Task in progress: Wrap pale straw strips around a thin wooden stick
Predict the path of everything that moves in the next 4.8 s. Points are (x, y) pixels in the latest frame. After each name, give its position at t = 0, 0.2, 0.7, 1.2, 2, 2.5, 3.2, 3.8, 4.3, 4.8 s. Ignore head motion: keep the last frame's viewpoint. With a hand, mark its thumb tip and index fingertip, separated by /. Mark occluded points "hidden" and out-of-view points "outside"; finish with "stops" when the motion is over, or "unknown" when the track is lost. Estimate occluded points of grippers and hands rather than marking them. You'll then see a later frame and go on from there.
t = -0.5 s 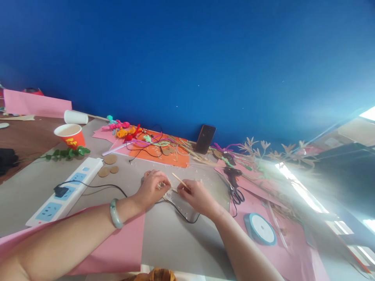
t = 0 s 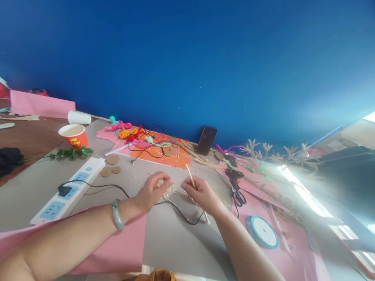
thin wooden stick: (197, 194) (197, 193) (194, 197) (187, 200) (198, 197) (188, 204) (200, 197) (187, 203) stops
left hand: (171, 180)/(171, 185) (174, 186)/(172, 190) (175, 184)/(174, 190) (177, 186)/(173, 194) (175, 184)/(173, 190) (176, 186)/(171, 195) (174, 183)/(171, 186) (176, 187)/(174, 190) (174, 185)/(173, 187) (174, 183)/(173, 185)
right hand: (183, 184)/(186, 190) (183, 183)/(187, 189) (185, 179)/(180, 185) (175, 183)/(179, 198) (191, 173)/(194, 186) (175, 183)/(179, 199) (192, 171)/(197, 186) (174, 184)/(180, 201) (179, 180)/(184, 196) (174, 185)/(180, 199)

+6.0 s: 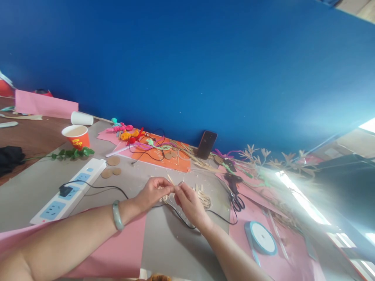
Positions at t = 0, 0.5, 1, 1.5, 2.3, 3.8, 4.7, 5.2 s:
thin wooden stick: (183, 202) (191, 204) (187, 205) (195, 200) (213, 191) (198, 195) (200, 194) (188, 205)
pale straw strip: (177, 186) (177, 185) (178, 185) (178, 196) hidden hidden hidden hidden
pale straw strip: hidden hidden hidden hidden hidden (179, 193) (179, 191) (177, 185)
right hand: (176, 185)/(178, 198) (183, 181)/(185, 193) (174, 189)/(178, 194) (189, 177)/(190, 190) (205, 192)/(207, 194) (184, 191)/(184, 195) (184, 187)/(184, 185) (177, 190)/(177, 194)

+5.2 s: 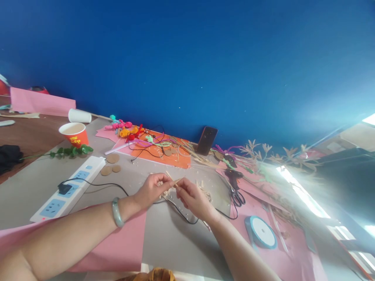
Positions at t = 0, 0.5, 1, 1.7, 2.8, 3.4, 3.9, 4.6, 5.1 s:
thin wooden stick: (188, 201) (187, 203) (191, 202) (186, 203) (187, 205) (192, 204) (188, 201) (186, 207) (201, 195)
right hand: (177, 186)/(177, 191) (174, 183)/(178, 193) (183, 179)/(185, 189) (175, 182)/(179, 193) (178, 183)/(181, 194) (184, 182)/(188, 193) (179, 182)/(183, 189) (176, 182)/(179, 193) (196, 171)/(197, 181)

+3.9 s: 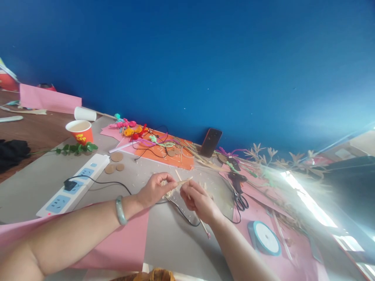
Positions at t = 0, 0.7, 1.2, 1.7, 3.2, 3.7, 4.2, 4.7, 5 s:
thin wooden stick: (192, 203) (190, 209) (205, 197) (189, 206) (189, 207) (205, 198) (189, 205) (189, 210) (189, 210)
right hand: (183, 184)/(187, 191) (180, 183)/(183, 194) (201, 173)/(201, 183) (178, 183)/(182, 194) (180, 183)/(183, 194) (201, 174)/(200, 185) (179, 182)/(182, 195) (180, 183)/(183, 197) (180, 184)/(183, 199)

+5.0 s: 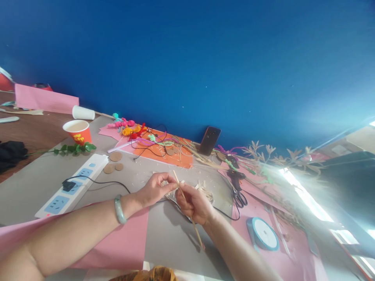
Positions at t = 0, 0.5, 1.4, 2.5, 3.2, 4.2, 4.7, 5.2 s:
thin wooden stick: (188, 208) (192, 208) (187, 206) (214, 183) (183, 180) (192, 196) (196, 195) (197, 195)
left hand: (178, 184)/(175, 188) (177, 183)/(176, 185) (177, 182)/(175, 186) (174, 178)/(173, 182) (168, 170)/(170, 175) (176, 182)/(175, 186) (179, 188)/(177, 191) (177, 182)/(173, 186)
right hand: (180, 182)/(182, 197) (185, 182)/(186, 195) (179, 180)/(180, 193) (206, 183)/(215, 189) (181, 185)/(180, 186) (176, 185)/(181, 192) (185, 179)/(188, 186) (191, 176)/(190, 181)

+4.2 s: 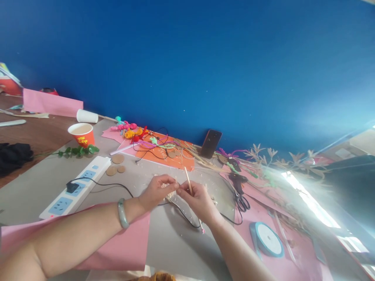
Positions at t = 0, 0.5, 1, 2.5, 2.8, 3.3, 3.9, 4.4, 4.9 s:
thin wooden stick: (194, 199) (198, 198) (199, 198) (189, 204) (194, 203) (193, 202) (188, 204) (190, 206) (194, 202)
pale straw strip: (179, 187) (183, 188) (182, 183) (182, 185) (181, 183) (183, 180) (182, 182) (180, 185) (183, 180)
right hand: (178, 188)/(183, 195) (187, 182)/(190, 188) (192, 178)/(192, 184) (181, 183)/(185, 191) (186, 182)/(193, 190) (186, 182)/(189, 186) (179, 183)/(183, 191) (182, 183)/(188, 193) (190, 177)/(192, 186)

